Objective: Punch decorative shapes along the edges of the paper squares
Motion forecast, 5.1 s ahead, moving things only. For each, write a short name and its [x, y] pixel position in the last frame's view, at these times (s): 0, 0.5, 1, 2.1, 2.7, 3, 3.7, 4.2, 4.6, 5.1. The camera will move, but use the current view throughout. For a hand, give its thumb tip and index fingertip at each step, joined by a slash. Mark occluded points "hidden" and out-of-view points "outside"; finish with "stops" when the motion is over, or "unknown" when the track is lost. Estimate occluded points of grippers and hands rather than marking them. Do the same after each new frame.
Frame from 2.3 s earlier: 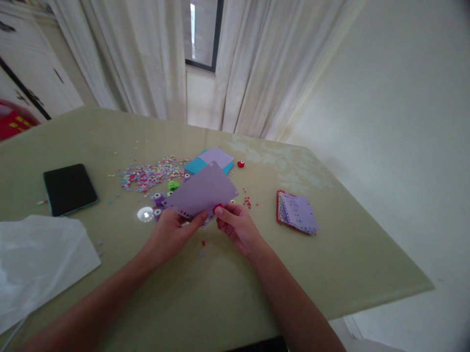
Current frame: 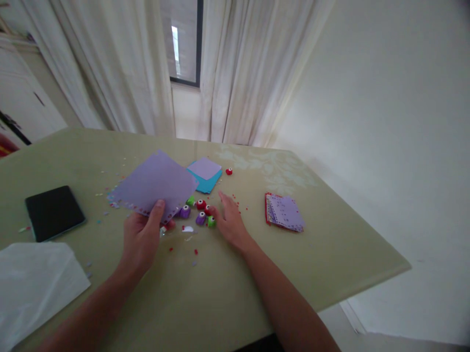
purple paper square: hidden [156, 186] [145, 183] [182, 188] [224, 181] [191, 175] [199, 195] [187, 188] [187, 189] [187, 195]
bunch of colorful craft punches: [197, 211] [188, 215] [186, 215] [185, 216] [232, 205] [224, 206] [230, 205] [227, 207] [232, 204] [233, 201]
right hand: [207, 207]/[213, 193] [188, 225]/[202, 195] [191, 237]/[197, 219] [176, 237]/[188, 203] [235, 205]/[236, 191] [210, 213]/[221, 193] [245, 191]/[244, 185] [218, 207]/[225, 204] [213, 218]/[217, 208] [208, 223]/[209, 207]

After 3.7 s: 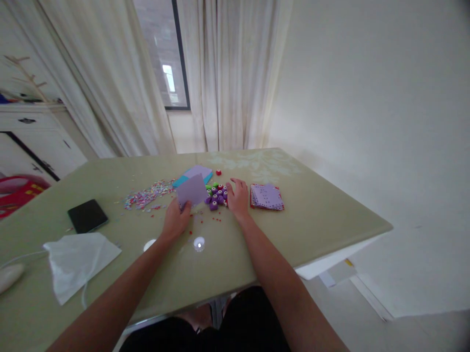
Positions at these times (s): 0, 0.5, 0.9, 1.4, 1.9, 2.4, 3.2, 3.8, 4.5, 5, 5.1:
purple paper square: [192, 192] [181, 187] [180, 186] [181, 191] [180, 193] [181, 195] [176, 191] [178, 193] [182, 194] [186, 195] [188, 194]
purple craft punch: hidden hidden hidden [204, 207] [194, 200] [198, 202] [195, 199] stops
left hand: [189, 200]/[189, 198] [183, 197]/[185, 202] [182, 193]/[186, 201] [184, 196]/[183, 205] [184, 200]/[188, 209] [187, 203]/[186, 213] [184, 202]/[185, 213] [184, 203]/[187, 213] [188, 204]/[188, 211] stops
right hand: [229, 183]/[230, 180] [208, 198]/[215, 196] [206, 209]/[209, 202] [202, 213]/[201, 201] [192, 203]/[198, 203] [191, 209]/[197, 204] [190, 207]/[195, 204] [188, 211]/[192, 208] [192, 206]/[197, 206] [193, 200]/[198, 210] [193, 200]/[199, 212]

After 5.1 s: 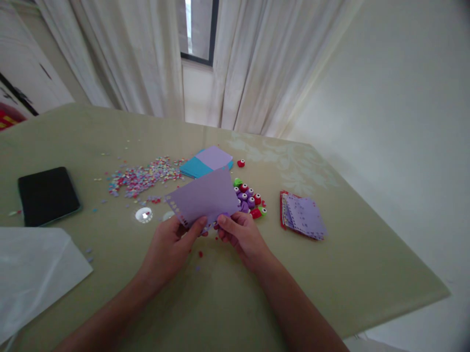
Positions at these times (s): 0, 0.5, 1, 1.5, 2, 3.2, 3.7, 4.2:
purple paper square: [204, 197] [205, 199] [205, 199] [194, 192] [174, 186] [196, 206] [183, 197] [170, 187]
purple craft punch: [218, 221] [213, 222] [213, 220] [233, 208] [208, 227] [175, 179] stops
purple craft punch: hidden hidden hidden hidden [237, 205] [240, 208] [229, 209] [216, 217]
left hand: [206, 219]/[204, 227] [207, 219]/[206, 225] [207, 220]/[206, 227] [204, 215]/[201, 223] [191, 207]/[190, 220] [211, 221]/[207, 218] unknown
right hand: [216, 217]/[216, 227] [215, 215]/[217, 231] [214, 216]/[220, 233] [231, 204]/[228, 213] [205, 227]/[200, 223] [231, 209]/[232, 201] [225, 204]/[221, 201] [209, 214]/[209, 212]

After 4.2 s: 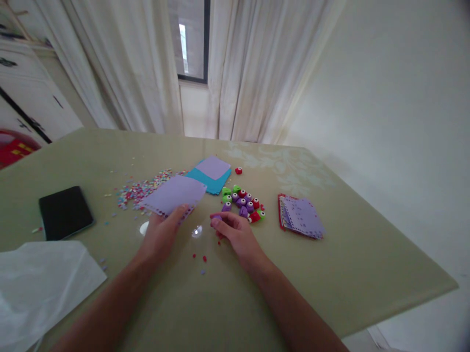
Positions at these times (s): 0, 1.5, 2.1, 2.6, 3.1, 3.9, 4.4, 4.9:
purple paper square: [173, 197] [190, 198] [197, 203] [199, 205] [200, 205] [200, 206] [196, 203] [184, 199]
purple craft punch: [217, 222] [221, 216] [220, 219] [222, 221] [221, 222] [221, 222] [237, 209] [223, 217]
left hand: [194, 205]/[190, 197] [205, 220]/[202, 225] [209, 223]/[206, 225] [210, 224]/[208, 226] [211, 225]/[210, 220] [212, 224]/[210, 217] [209, 223]/[205, 218] [201, 218]/[194, 227]
right hand: [210, 219]/[210, 218] [217, 217]/[220, 217] [219, 216]/[221, 223] [219, 216]/[222, 226] [219, 216]/[223, 226] [218, 217]/[224, 228] [240, 199]/[234, 208] [211, 221]/[209, 216]

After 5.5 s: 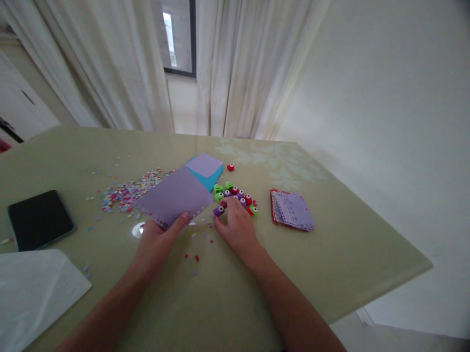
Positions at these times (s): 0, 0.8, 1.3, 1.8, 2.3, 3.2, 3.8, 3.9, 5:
purple paper square: [175, 198] [174, 197] [178, 200] [178, 199] [182, 201] [190, 206] stops
purple craft punch: [220, 210] [212, 215] [211, 214] [210, 215] [211, 214] [214, 214] [213, 214] stops
left hand: [189, 213]/[186, 212] [193, 214]/[187, 219] [194, 215]/[188, 219] [194, 215]/[189, 218] [195, 217]/[190, 220] [200, 223]/[198, 220] stops
right hand: [216, 216]/[216, 205] [212, 210]/[212, 210] [207, 220]/[212, 210] [207, 221]/[212, 211] [210, 216]/[214, 213] [213, 210]/[220, 219] [213, 209]/[221, 221] [213, 209]/[221, 221] [210, 212]/[217, 222]

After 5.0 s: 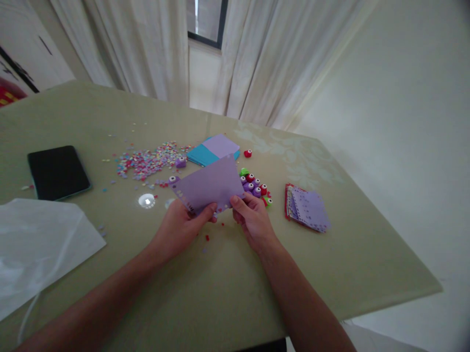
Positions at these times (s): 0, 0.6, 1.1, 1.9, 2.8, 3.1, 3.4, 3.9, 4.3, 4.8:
purple paper square: [210, 186] [195, 177] [195, 178] [192, 178] [200, 168] [199, 168] [198, 169] [203, 168] [203, 172] [203, 179]
purple craft punch: [234, 201] [233, 205] [223, 207] [205, 209] [205, 209] [205, 209] [205, 209] [205, 209] [205, 209] hidden
purple craft punch: hidden hidden [245, 197] [241, 195] [235, 201] [228, 201] [226, 204] [231, 201] [233, 205] [238, 199]
left hand: [219, 204]/[216, 200] [210, 199]/[205, 207] [211, 201]/[204, 212] [210, 201]/[203, 213] [211, 196]/[195, 178] [206, 192]/[203, 193] [204, 191]/[202, 200] [208, 195]/[205, 206] [208, 197]/[205, 208] [214, 201]/[207, 208]
right hand: [229, 196]/[233, 207] [220, 204]/[222, 205] [239, 200]/[239, 191] [231, 199]/[238, 191] [221, 206]/[230, 199] [217, 209]/[220, 198] [222, 211]/[224, 200] [220, 211]/[230, 202] [216, 217]/[226, 202] [231, 203]/[235, 199]

